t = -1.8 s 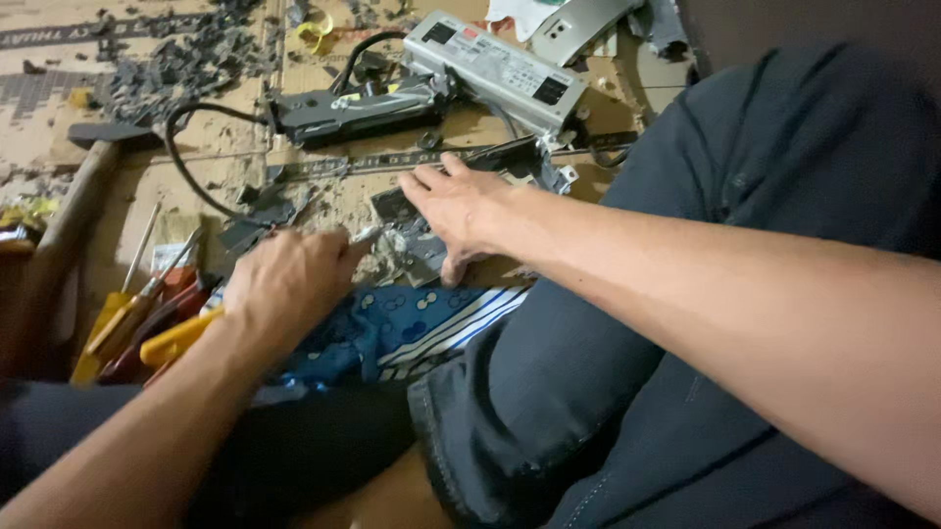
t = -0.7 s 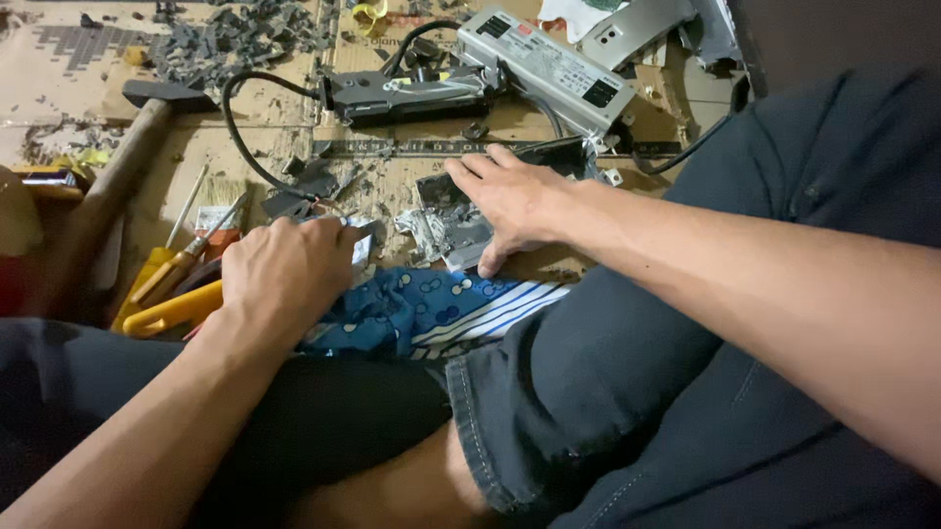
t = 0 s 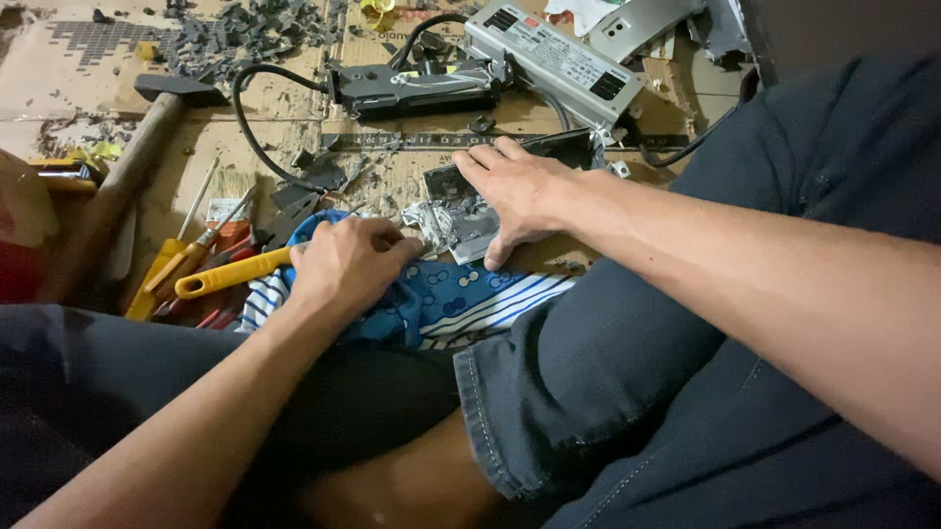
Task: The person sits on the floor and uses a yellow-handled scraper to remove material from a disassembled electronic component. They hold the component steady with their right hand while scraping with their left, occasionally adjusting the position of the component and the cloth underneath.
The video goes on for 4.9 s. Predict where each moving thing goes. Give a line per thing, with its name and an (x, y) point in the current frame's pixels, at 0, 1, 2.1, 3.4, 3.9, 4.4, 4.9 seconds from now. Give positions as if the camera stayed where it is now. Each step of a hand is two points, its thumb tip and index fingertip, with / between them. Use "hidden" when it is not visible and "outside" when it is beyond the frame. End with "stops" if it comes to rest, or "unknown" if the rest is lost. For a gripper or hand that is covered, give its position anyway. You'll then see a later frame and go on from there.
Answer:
yellow-handled scraper: (288, 257) (281, 261) (280, 276) (291, 275) (294, 277) (305, 279) (242, 259)
blue and white patterned cloth: (404, 298) (425, 303) stops
left hand: (417, 243)/(405, 247) (332, 253)/(322, 242) (379, 235)/(357, 249) (385, 234)/(363, 249) (378, 231)/(369, 250) (386, 240)/(384, 256) (334, 196)/(336, 220)
right hand: (491, 268)/(457, 156) (477, 258)/(481, 143) (468, 254)/(477, 152) (465, 256)/(476, 144) (464, 257)/(477, 146) (463, 259)/(475, 143) (463, 230)/(457, 168)

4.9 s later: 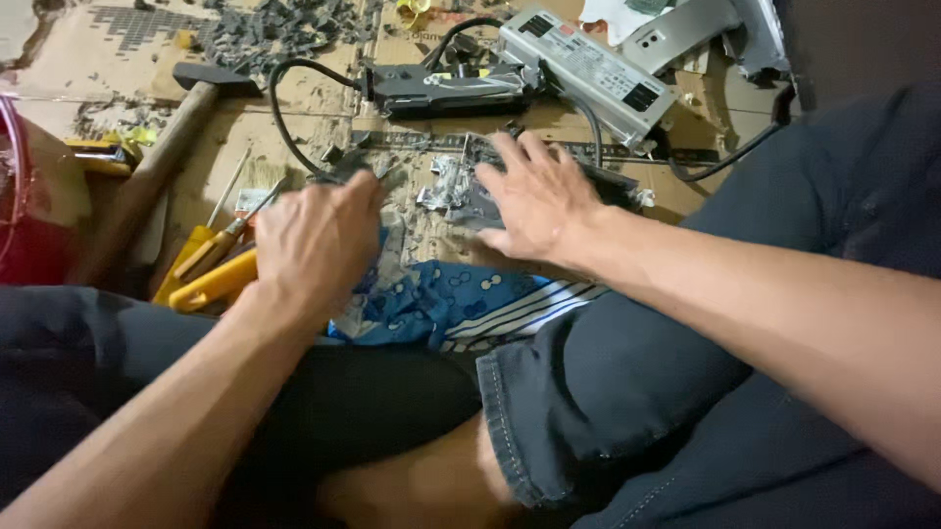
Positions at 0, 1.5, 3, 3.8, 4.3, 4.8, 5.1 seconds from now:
yellow-handled scraper: (272, 253) (345, 264) (344, 266) (295, 224) (271, 213) (317, 159) (278, 162)
left hand: (365, 195)/(364, 218) (436, 211)/(416, 233) (430, 220)/(422, 230) (404, 190)/(372, 209) (408, 168)/(376, 187) (448, 142)/(431, 156) (406, 103)/(382, 119)
right hand: (487, 234)/(485, 172) (507, 231)/(473, 185) (520, 231)/(476, 182) (498, 235)/(472, 192) (504, 199)/(501, 186) (488, 176)/(498, 172) (468, 115)/(485, 116)

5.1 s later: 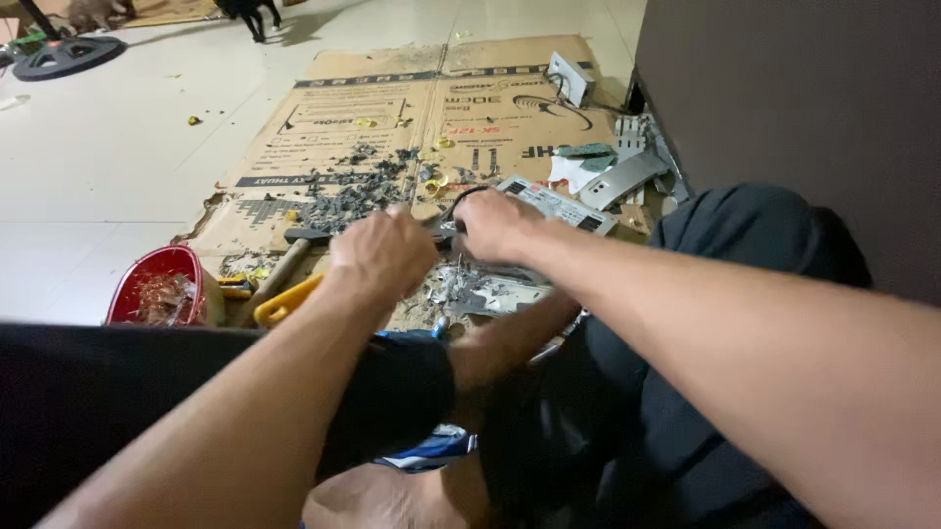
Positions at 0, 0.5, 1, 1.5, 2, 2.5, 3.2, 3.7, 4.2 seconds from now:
yellow-handled scraper: (341, 273) (344, 308) (342, 349) (350, 349) (351, 355) (354, 363) (355, 365) (357, 373) (357, 363)
left hand: (409, 238)/(399, 249) (409, 278)/(398, 285) (406, 308)/(398, 323) (427, 326)/(409, 345) (416, 330)/(408, 345) (424, 332)/(412, 350) (420, 335)/(415, 349) (423, 342)/(411, 359) (421, 324)/(411, 341)
right hand: (455, 244)/(468, 245) (478, 289)/(492, 273) (503, 314)/(484, 299) (475, 333)/(471, 265) (465, 336)/(486, 260) stops

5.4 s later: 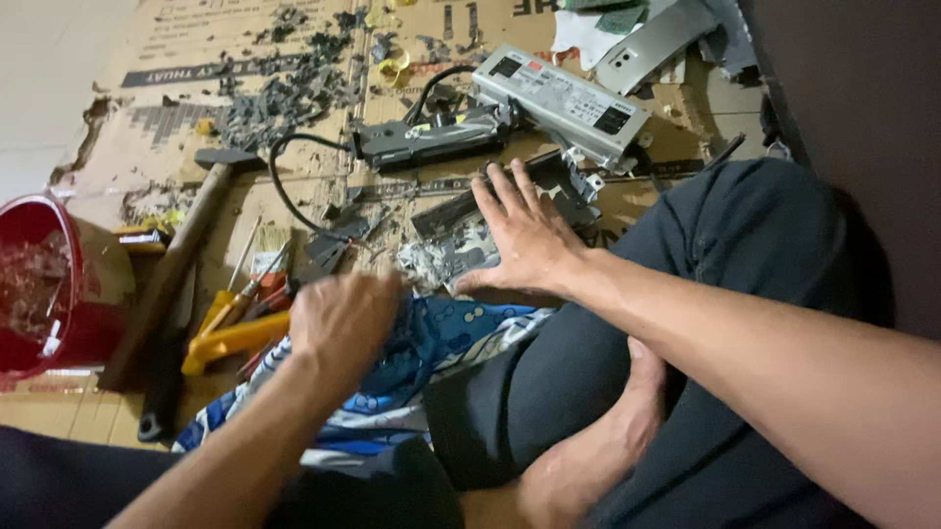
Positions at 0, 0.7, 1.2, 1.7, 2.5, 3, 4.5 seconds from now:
yellow-handled scraper: (298, 317) (298, 306) (306, 318) (293, 294) (301, 318) (294, 320) (331, 349)
left hand: (377, 298)/(383, 304) (381, 288)/(380, 305) (390, 288)/(388, 304) (379, 265)/(369, 284) (392, 283)/(384, 297) (383, 267)/(369, 287) (395, 269)/(386, 295)

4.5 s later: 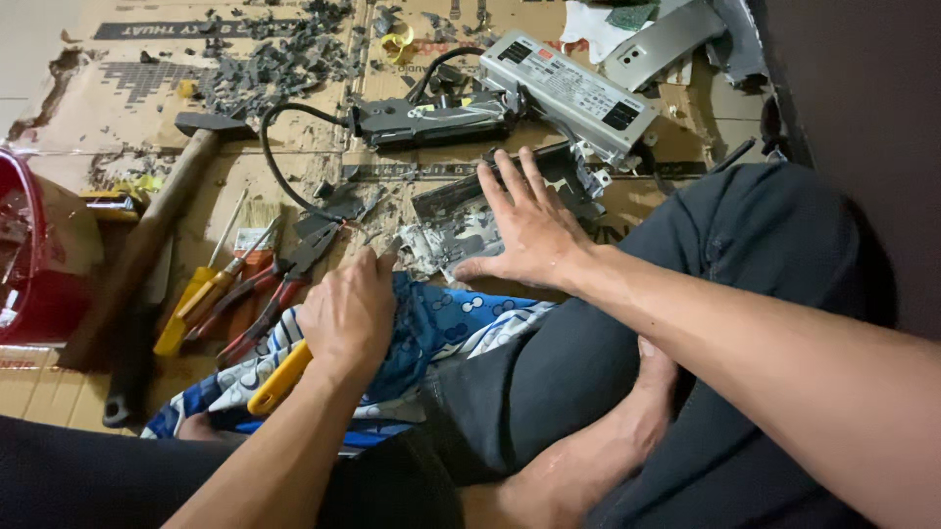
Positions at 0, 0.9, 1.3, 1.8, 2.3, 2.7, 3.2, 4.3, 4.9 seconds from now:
yellow-handled scraper: (321, 335) (308, 325) (301, 318) (300, 317) (288, 327) (276, 299) (283, 307) (284, 310) (287, 316)
opened metal component casing: (494, 213) (495, 214) (494, 213) (495, 214) (495, 230) stops
left hand: (392, 254)/(380, 281) (381, 257)/(365, 279) (381, 261)/(364, 280) (385, 258)/(362, 278) (385, 276)/(369, 280) (381, 260)/(359, 285) (394, 272)/(369, 291) (383, 265)/(367, 283) (384, 265)/(368, 283)
right hand: (451, 277)/(482, 171) (451, 277)/(484, 171) (451, 276)/(482, 172) (453, 281)/(482, 174) (462, 312)/(479, 186) (471, 313)/(470, 185) (472, 313)/(471, 184) (459, 307)/(471, 187) (458, 307)/(471, 186)

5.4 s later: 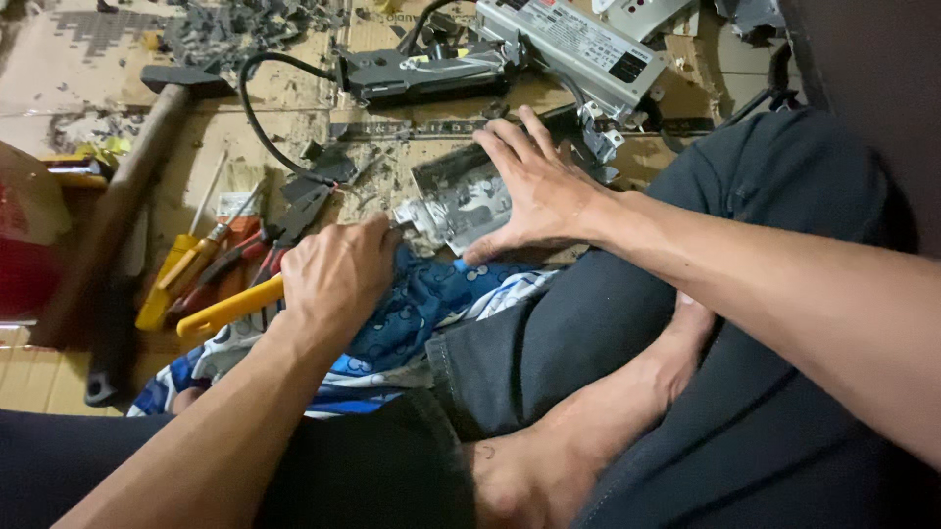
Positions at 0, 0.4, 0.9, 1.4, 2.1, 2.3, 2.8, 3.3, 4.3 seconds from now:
yellow-handled scraper: (288, 284) (300, 286) (290, 280) (276, 273) (275, 267) (273, 262) (280, 266) (280, 297) (272, 334)
opened metal component casing: (500, 181) (500, 180) (500, 179) (499, 180) (500, 178) (497, 178) (499, 177) (527, 172) (527, 199)
wooden-handled chisel: (207, 245) (207, 245) (207, 245) (207, 245) (207, 245) (207, 245) (207, 245) (207, 245) (304, 245)
left hand: (390, 229)/(378, 249) (397, 221)/(388, 242) (393, 231)/(382, 247) (378, 226)/(364, 244) (374, 228)/(368, 247) (371, 224)/(365, 239) (379, 241)/(371, 259) (368, 241)/(363, 252) (358, 237)/(345, 223)
right hand: (462, 265)/(473, 137) (456, 265)/(473, 136) (459, 264)/(474, 138) (458, 265)/(473, 138) (459, 265)/(474, 135) (458, 263)/(475, 137) (458, 262)/(475, 135) (458, 244)/(492, 120) (464, 271)/(475, 149)

